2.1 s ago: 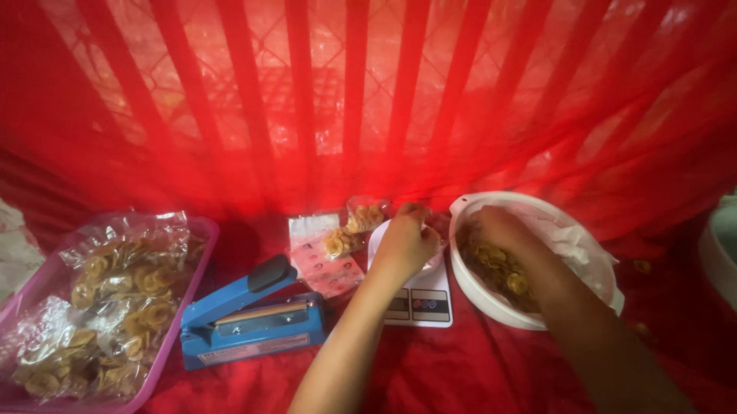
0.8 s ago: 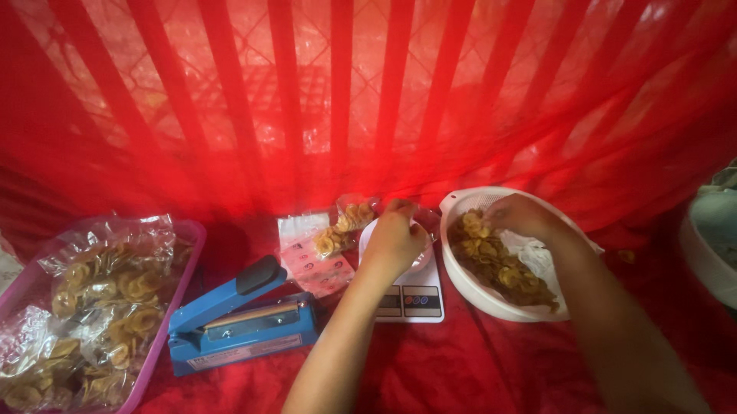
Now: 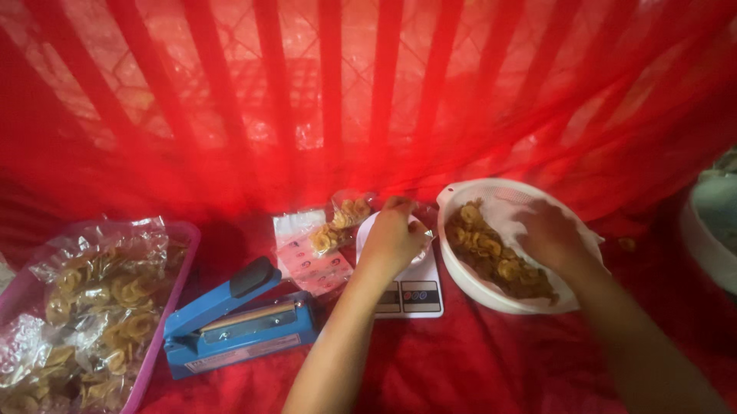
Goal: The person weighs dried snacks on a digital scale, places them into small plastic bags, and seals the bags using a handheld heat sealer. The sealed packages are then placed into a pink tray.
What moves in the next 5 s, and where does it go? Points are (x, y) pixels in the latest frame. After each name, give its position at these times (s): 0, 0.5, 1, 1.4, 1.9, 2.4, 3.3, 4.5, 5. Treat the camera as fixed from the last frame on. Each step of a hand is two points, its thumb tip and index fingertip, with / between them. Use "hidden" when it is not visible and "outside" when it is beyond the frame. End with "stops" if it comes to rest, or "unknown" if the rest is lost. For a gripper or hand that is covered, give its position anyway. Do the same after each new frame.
small clear bag of banana chips: (419, 225) (435, 234) (425, 226) (427, 228) (417, 220) (418, 245) (408, 224) (419, 222) (419, 221)
white paper towel: (512, 224) (529, 252) (529, 252) (529, 252) (515, 243) (565, 245) stops
left hand: (417, 228)/(415, 208) (430, 233)/(432, 216) (422, 224)/(421, 212) (426, 226)/(426, 215) (414, 221)/(415, 208) (410, 232)/(422, 222) (404, 226)/(406, 217) (413, 226)/(416, 217) (412, 225)/(413, 219)
right hand: (518, 241)/(517, 235) (475, 212)/(480, 206) (470, 216)/(474, 212) (456, 203)/(454, 199) (487, 221)/(497, 199) (436, 228)/(434, 222) (501, 219)/(493, 216) (461, 200)/(463, 195) (480, 235)/(478, 227)

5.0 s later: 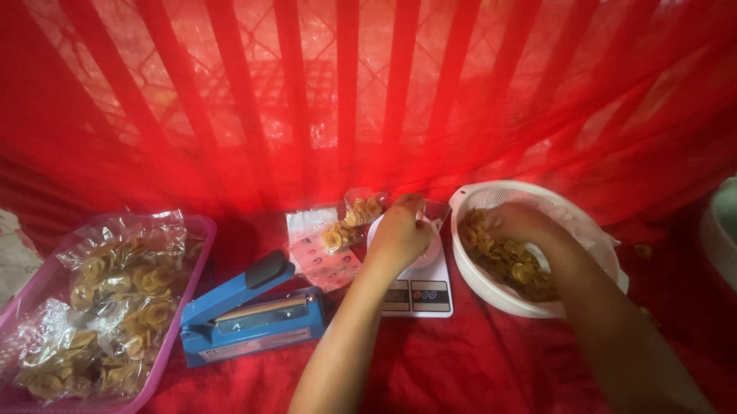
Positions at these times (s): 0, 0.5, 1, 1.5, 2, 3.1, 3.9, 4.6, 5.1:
small clear bag of banana chips: (430, 221) (433, 223) (433, 222) (424, 237) (402, 213) (412, 231) stops
round banana chip: hidden (488, 209) (438, 212) hidden hidden hidden hidden hidden hidden
left hand: (423, 225)/(423, 219) (432, 227)/(431, 216) (429, 227)/(430, 209) (401, 214)/(396, 211) (393, 233)/(399, 216) (412, 233)/(405, 229) (402, 234)/(405, 229) (403, 230)/(398, 232) (404, 231)/(406, 229)
right hand: (490, 237)/(489, 229) (492, 207)/(487, 208) (443, 208)/(439, 203) (434, 227)/(426, 225) (430, 215)/(420, 209) (544, 227)/(527, 219) (495, 239)/(487, 235) (484, 225)/(481, 223) (494, 196)/(502, 204)

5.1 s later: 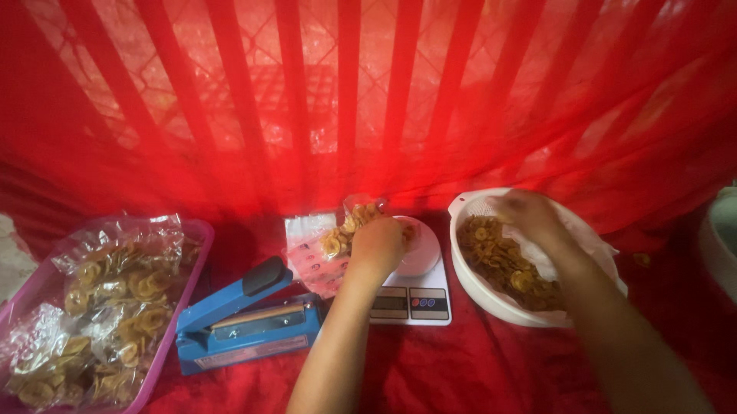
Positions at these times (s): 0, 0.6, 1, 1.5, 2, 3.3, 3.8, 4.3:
white paper towel: (541, 253) (530, 238) (485, 242) (491, 243) (504, 204) (534, 209) stops
round banana chip: hidden hidden hidden hidden hidden (451, 233) (411, 232) hidden
left hand: (404, 235)/(406, 233) (440, 228)/(431, 199) (471, 226)/(463, 197) (466, 220)/(469, 225) (483, 196)/(478, 185) (411, 246)/(413, 230) (394, 226)/(391, 227) (386, 220)/(389, 208)
right hand: (495, 200)/(502, 208) (529, 229)/(538, 224) (477, 230)/(472, 216) (494, 221)/(486, 204) (535, 206)/(531, 193) (459, 238)/(462, 219) (423, 237)/(421, 225) (413, 234)/(408, 222)

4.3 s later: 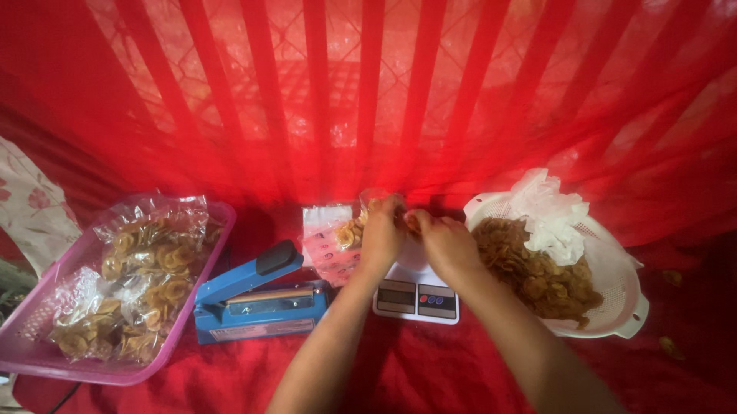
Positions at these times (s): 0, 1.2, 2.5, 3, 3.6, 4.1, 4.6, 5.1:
small clear bag of banana chips: (409, 223) (421, 235) (425, 229) (423, 239) (422, 242) (413, 230) (431, 206) (418, 219)
left hand: (399, 215)/(403, 204) (419, 245)/(431, 231) (412, 250)/(422, 235) (404, 235)/(400, 226) (403, 237)/(400, 228) (404, 209)/(387, 181) (410, 181)/(400, 153) (404, 187)/(412, 165)
right hand: (424, 232)/(420, 220) (485, 232)/(469, 221) (440, 247)/(442, 240) (454, 232)/(450, 225) (452, 231)/(449, 225) (446, 203)/(445, 188) (453, 186)/(451, 183) (448, 200)/(445, 191)

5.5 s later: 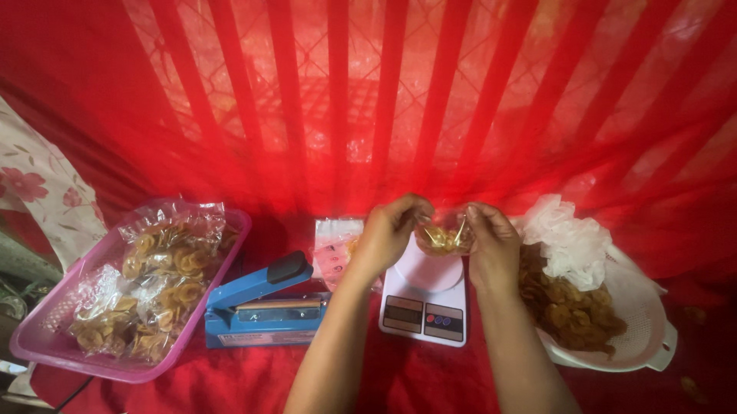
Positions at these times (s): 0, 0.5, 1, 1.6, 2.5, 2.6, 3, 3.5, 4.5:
small clear bag of banana chips: (443, 233) (443, 232) (437, 236) (434, 238) (439, 227) (438, 227) (439, 228) (443, 230) (417, 241)
left hand: (415, 217)/(428, 208) (428, 223)/(424, 212) (432, 227)/(418, 217) (429, 220)/(418, 222) (421, 204)/(427, 216) (419, 202)/(426, 215) (420, 203)/(427, 216) (447, 238)/(440, 221) (398, 218)/(407, 219)
right hand: (473, 211)/(470, 206) (473, 209)/(470, 205) (468, 212)/(465, 208) (472, 210)/(462, 203) (472, 210)/(460, 211) (471, 210)/(457, 209) (474, 207)/(459, 209) (475, 209)/(464, 207) (443, 222)/(434, 216)

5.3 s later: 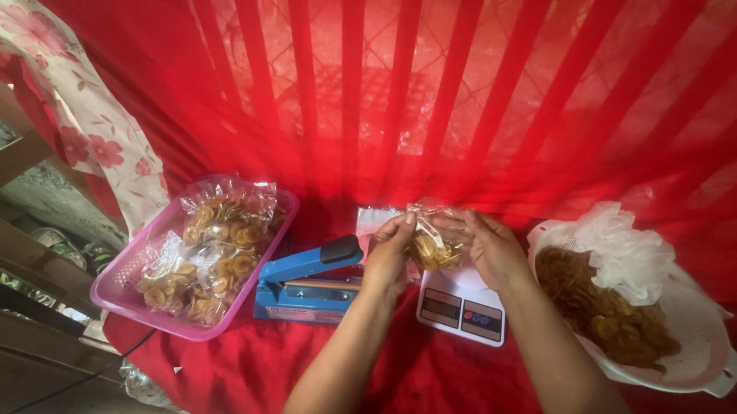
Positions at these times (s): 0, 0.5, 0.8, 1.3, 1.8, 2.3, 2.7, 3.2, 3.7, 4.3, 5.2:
small clear bag of banana chips: (436, 239) (432, 240) (435, 235) (327, 296) (324, 298) (326, 297) (325, 299) (315, 299) (320, 294) (319, 269) (319, 266)
left hand: (409, 216)/(420, 218) (405, 216)/(416, 219) (392, 236)/(392, 226) (321, 310)/(317, 286) (324, 305)/(313, 284) (329, 303)/(314, 290) (334, 305)/(311, 291) (334, 307)/(306, 292) (336, 304)/(304, 290) (335, 305)/(293, 296) (315, 299)/(320, 307)
right hand: (471, 210)/(450, 213) (467, 215)/(452, 210) (445, 212)/(436, 211) (337, 290)/(324, 282) (354, 303)/(333, 298) (351, 291)/(330, 270) (345, 300)/(325, 274) (338, 297)/(317, 277) (345, 262)/(334, 240) (354, 283)/(344, 264) (359, 281)/(346, 264)

